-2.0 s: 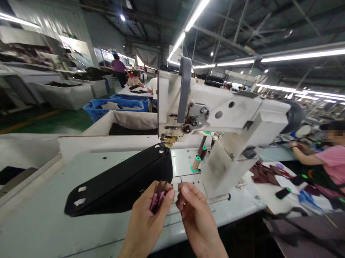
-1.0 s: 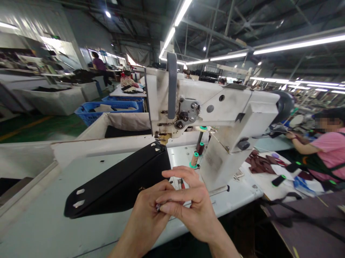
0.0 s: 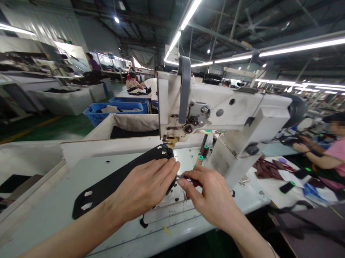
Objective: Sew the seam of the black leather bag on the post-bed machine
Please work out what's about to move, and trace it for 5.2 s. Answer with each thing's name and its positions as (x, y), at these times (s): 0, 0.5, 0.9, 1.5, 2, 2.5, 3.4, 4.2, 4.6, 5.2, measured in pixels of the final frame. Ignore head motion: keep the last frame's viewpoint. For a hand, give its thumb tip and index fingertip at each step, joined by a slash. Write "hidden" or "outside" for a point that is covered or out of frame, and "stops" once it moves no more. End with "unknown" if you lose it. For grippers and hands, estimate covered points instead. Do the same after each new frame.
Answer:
black leather bag: (121, 178) (119, 178) (129, 174) (125, 177) (128, 174) stops
pink thread snips: (189, 181) (196, 178) (198, 186) (193, 157) (187, 156) stops
left hand: (169, 178)/(180, 167) (167, 175)/(178, 168) (168, 187)/(180, 184) (167, 169)/(171, 159) (166, 167)/(171, 159) stops
right hand: (180, 181)/(181, 184) (183, 187)/(183, 172) (176, 192)/(172, 188) (178, 155)/(175, 156) (174, 153)/(172, 154) stops

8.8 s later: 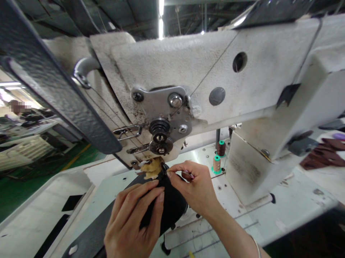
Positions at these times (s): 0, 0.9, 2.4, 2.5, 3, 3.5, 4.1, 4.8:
left hand: (159, 197)/(164, 191) (159, 196)/(165, 189) (165, 172)/(156, 170) (160, 171)/(156, 172) (164, 194)/(164, 193) (152, 178)/(155, 175) (155, 173)/(158, 172) (159, 181)/(161, 174)

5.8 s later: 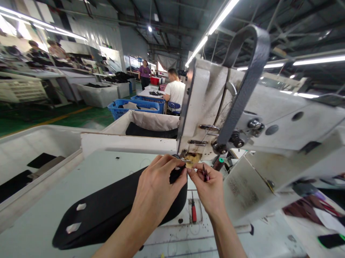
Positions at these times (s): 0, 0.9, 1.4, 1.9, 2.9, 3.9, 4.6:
black leather bag: (123, 200) (123, 200) (123, 200) (123, 200) (142, 200) (142, 198) (125, 193)
pink thread snips: (205, 173) (204, 174) (209, 175) (213, 174) (210, 183) (202, 212) (196, 177)
left hand: (183, 168)/(184, 167) (181, 165)/(181, 168) (171, 165)/(171, 169) (153, 161)/(156, 169) (161, 169)/(164, 179) (166, 157)/(165, 161) (167, 187)/(177, 163)
right hand: (190, 169)/(189, 172) (190, 169)/(189, 171) (193, 170)/(195, 169) (198, 168)/(202, 167) (180, 162)/(197, 144) (194, 184)/(208, 161) (184, 178)/(188, 163)

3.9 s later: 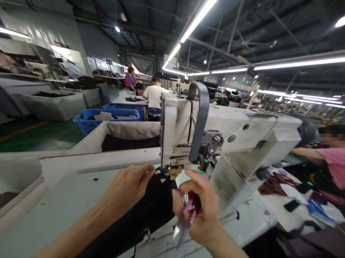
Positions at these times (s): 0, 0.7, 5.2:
black leather bag: (132, 219) (108, 221) (116, 220)
pink thread snips: (187, 217) (183, 185) (255, 191)
left hand: (152, 173)/(151, 176) (157, 201)/(163, 176) (156, 201)/(167, 180)
right hand: (180, 194)/(187, 173) (172, 188)/(174, 173) (237, 177)/(234, 176)

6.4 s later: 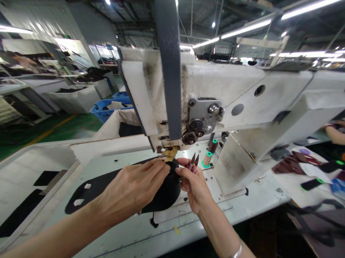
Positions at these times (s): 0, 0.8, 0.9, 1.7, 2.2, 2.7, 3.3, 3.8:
black leather bag: (120, 186) (117, 186) (117, 186) (119, 178) (117, 178) (118, 176) (116, 176) (119, 178)
pink thread snips: (194, 164) (193, 167) (193, 163) (196, 165) (196, 165) (197, 167) (198, 167) (192, 176)
left hand: (160, 176)/(167, 172) (162, 172)/(168, 167) (162, 178)/(169, 171) (151, 180)/(166, 170) (151, 180)/(166, 169) (150, 179)/(165, 166) (150, 177)/(166, 166) (154, 180)/(162, 157)

